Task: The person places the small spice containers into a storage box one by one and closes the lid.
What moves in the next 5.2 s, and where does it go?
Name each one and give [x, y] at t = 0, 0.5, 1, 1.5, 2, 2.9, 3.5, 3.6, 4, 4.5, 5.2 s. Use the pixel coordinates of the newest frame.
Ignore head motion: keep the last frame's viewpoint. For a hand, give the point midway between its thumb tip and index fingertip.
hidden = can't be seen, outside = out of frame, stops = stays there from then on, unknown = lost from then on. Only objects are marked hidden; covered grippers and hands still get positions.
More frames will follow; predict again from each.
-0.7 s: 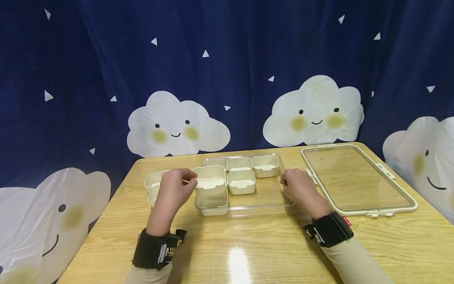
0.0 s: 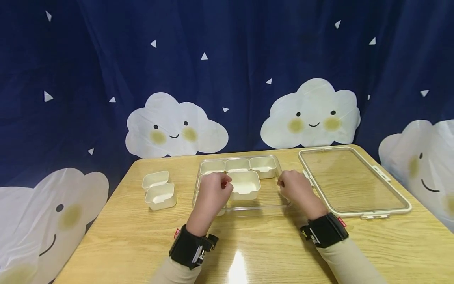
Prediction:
small cream spice container: [243, 185] [245, 193] [243, 198] [240, 201] stops
left hand: [230, 184] [232, 190] [229, 195] [225, 198] [227, 198] [229, 196] [230, 190] [231, 189] stops

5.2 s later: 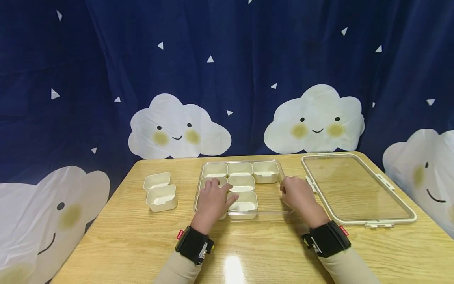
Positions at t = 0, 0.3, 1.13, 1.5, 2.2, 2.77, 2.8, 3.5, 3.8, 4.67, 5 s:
small cream spice container: [243, 204] [218, 209] stops
small cream spice container: [162, 198] [162, 198] [162, 198] [162, 198] [163, 198] [164, 198] [164, 198] [170, 185] [176, 175] [218, 178] [233, 178]
clear plastic storage box: [243, 191] [243, 191] [243, 191] [243, 191] [242, 191] [241, 192] [241, 192] [241, 192] [236, 191] [218, 194] [217, 195]
left hand: [236, 191] [237, 191] [186, 169] [156, 183] [148, 196] [150, 196] [150, 196] [156, 185] [162, 178] [204, 175] [218, 175]
right hand: [290, 191] [290, 190] [290, 191] [290, 191] [290, 190] [290, 190] [290, 190] [285, 185] [279, 184] [264, 186] [262, 186]

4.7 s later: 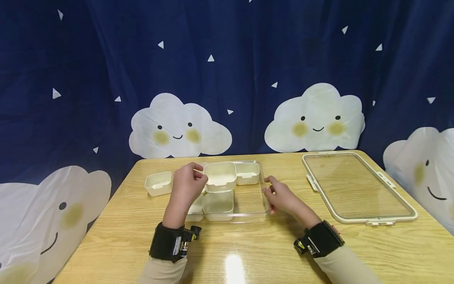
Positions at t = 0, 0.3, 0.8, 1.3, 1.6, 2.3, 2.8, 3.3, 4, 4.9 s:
small cream spice container: [220, 177] [234, 177] [246, 178] [247, 182] [247, 184] [246, 188] [246, 189] [247, 189] [250, 189] [264, 186]
clear plastic storage box: [219, 193] [219, 194] [217, 193] [218, 193] [218, 193] [218, 193] [218, 193] [218, 193] [221, 193] [237, 189]
left hand: [205, 174] [219, 174] [233, 176] [235, 179] [234, 181] [233, 183] [243, 193] [240, 195] [243, 192] [172, 169]
right hand: [265, 185] [263, 184] [263, 185] [263, 185] [263, 185] [262, 184] [262, 185] [262, 185] [267, 185] [281, 182]

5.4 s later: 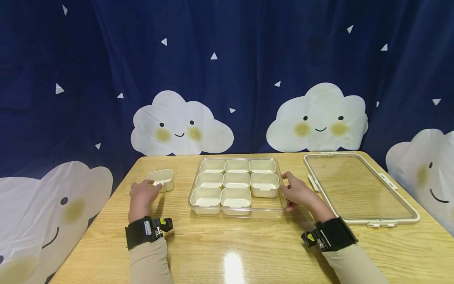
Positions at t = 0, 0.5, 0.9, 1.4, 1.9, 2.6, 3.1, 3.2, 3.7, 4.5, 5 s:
small cream spice container: [162, 181] [161, 182] [160, 182] [162, 180] [171, 167] [219, 154] [254, 170] [258, 172] [268, 186] [271, 197] [271, 199]
left hand: [158, 183] [157, 187] [157, 188] [157, 183] [165, 169] [213, 159] [247, 173] [252, 176] [262, 189] [265, 203] [261, 206]

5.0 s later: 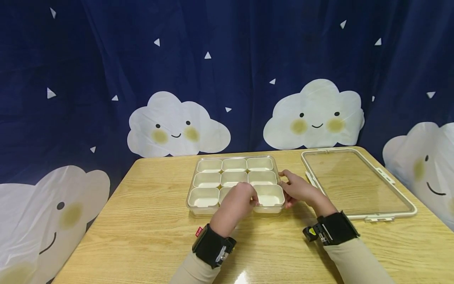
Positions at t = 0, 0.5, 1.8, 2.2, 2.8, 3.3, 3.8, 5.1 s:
left hand: [259, 204] [256, 205] [255, 194] [254, 187] [256, 189] [258, 190] [259, 191] [259, 194]

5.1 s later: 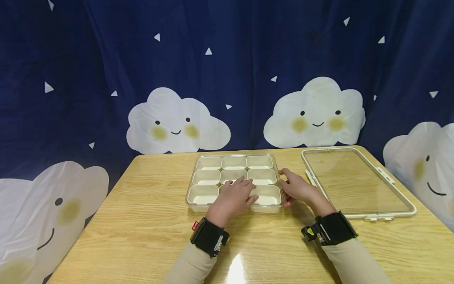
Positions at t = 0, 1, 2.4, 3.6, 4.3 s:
left hand: [258, 192] [252, 191] [236, 186] [204, 187] [205, 185]
right hand: [279, 178] [279, 178] [279, 178] [276, 172] [248, 200]

